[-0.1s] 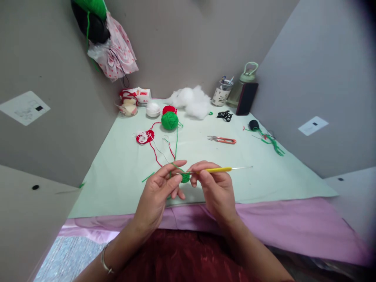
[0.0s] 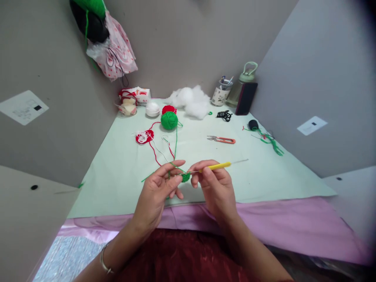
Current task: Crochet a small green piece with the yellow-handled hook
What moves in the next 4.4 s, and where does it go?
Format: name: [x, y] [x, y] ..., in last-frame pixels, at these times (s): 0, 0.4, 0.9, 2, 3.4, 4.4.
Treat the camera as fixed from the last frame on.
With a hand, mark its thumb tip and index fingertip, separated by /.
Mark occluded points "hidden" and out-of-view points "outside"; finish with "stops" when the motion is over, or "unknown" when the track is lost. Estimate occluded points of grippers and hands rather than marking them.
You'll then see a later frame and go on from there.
yellow-handled crochet hook: [217, 166] [229, 175] [197, 212] [218, 177] [226, 176] [217, 171]
right hand: [203, 167]/[196, 170] [206, 176]/[196, 175] [188, 188]/[176, 185] [196, 172]/[189, 173] [204, 172]/[196, 174] [201, 170]/[194, 171]

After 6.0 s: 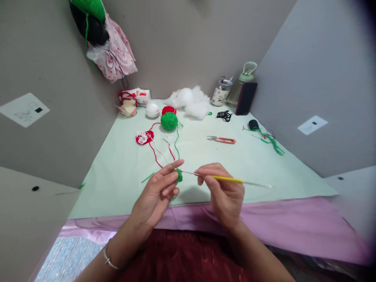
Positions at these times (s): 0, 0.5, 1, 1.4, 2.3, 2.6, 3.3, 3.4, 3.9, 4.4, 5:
yellow-handled crochet hook: [227, 179] [218, 166] [227, 180] [225, 192] [216, 173] [218, 165] [229, 178] [224, 169] [227, 180] [219, 166] [207, 209]
right hand: [201, 175]/[193, 173] [207, 167]/[197, 171] [205, 179]/[194, 177] [200, 182]/[190, 178] [198, 171]/[191, 172] [207, 166]/[198, 171] [205, 175]/[195, 174] [204, 171]/[194, 173] [202, 174]/[193, 173] [206, 167]/[197, 170] [190, 188]/[179, 183]

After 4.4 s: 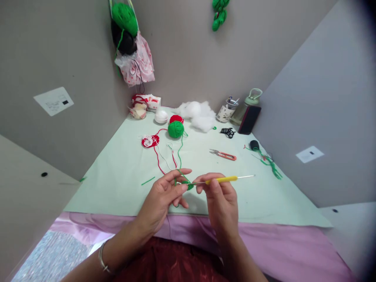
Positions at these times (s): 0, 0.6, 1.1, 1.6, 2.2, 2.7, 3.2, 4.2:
yellow-handled crochet hook: [223, 179] [208, 220] [221, 191] [220, 188] [231, 194] [225, 181] [236, 195] [223, 191]
right hand: [211, 178]/[202, 181] [193, 197]/[184, 190] [199, 185]/[192, 182] [204, 182]/[197, 182] [207, 188]/[198, 184] [214, 180]/[204, 181] [214, 190]/[203, 186] [203, 185]/[195, 183]

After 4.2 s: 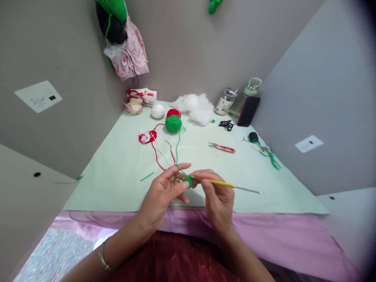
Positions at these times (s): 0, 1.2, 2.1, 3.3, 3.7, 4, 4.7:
yellow-handled crochet hook: [221, 183] [220, 172] [229, 187] [221, 180] [228, 178] [200, 212] [216, 197]
right hand: [201, 178]/[193, 176] [212, 172]/[204, 176] [206, 183]/[195, 180] [202, 175]/[195, 174] [211, 176]/[199, 176] [192, 191]/[184, 184] [199, 184]/[192, 179]

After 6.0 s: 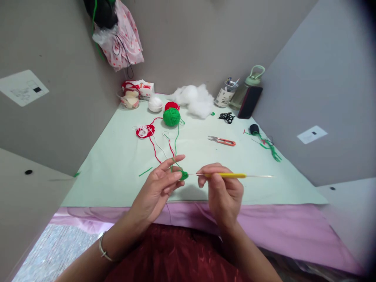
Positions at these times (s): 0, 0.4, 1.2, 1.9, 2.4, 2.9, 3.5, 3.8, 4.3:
yellow-handled crochet hook: [230, 175] [201, 204] [227, 175] [220, 182] [218, 174] [224, 168] [230, 189] [222, 174] [208, 204]
left hand: [187, 172]/[185, 158] [188, 172]/[188, 160] [186, 175]/[186, 162] [191, 174]/[190, 158] [188, 173]/[186, 157] [186, 175]/[185, 158] [187, 173]/[188, 160] [189, 175]/[187, 157] [193, 170]/[195, 162]
right hand: [209, 173]/[199, 173] [193, 181]/[184, 176] [207, 174]/[196, 173] [196, 175]/[189, 171] [203, 170]/[195, 171] [211, 168]/[200, 170] [202, 180]/[194, 176] [203, 171]/[193, 171] [197, 179]/[186, 175]

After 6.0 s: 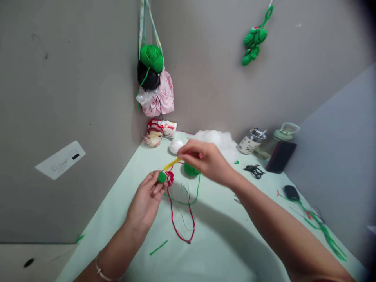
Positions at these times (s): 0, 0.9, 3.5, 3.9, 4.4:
yellow-handled crochet hook: [172, 164] [173, 161] [233, 239] [243, 257] outside
small green crochet piece: [162, 177] [160, 176] [205, 251] [211, 268] outside
left hand: [164, 170]/[159, 178] [157, 171]/[157, 169] [210, 241]/[200, 235] [216, 256]/[205, 249] [231, 274]/[221, 269]
right hand: [182, 154]/[182, 153] [157, 134]/[159, 128] outside outside unknown

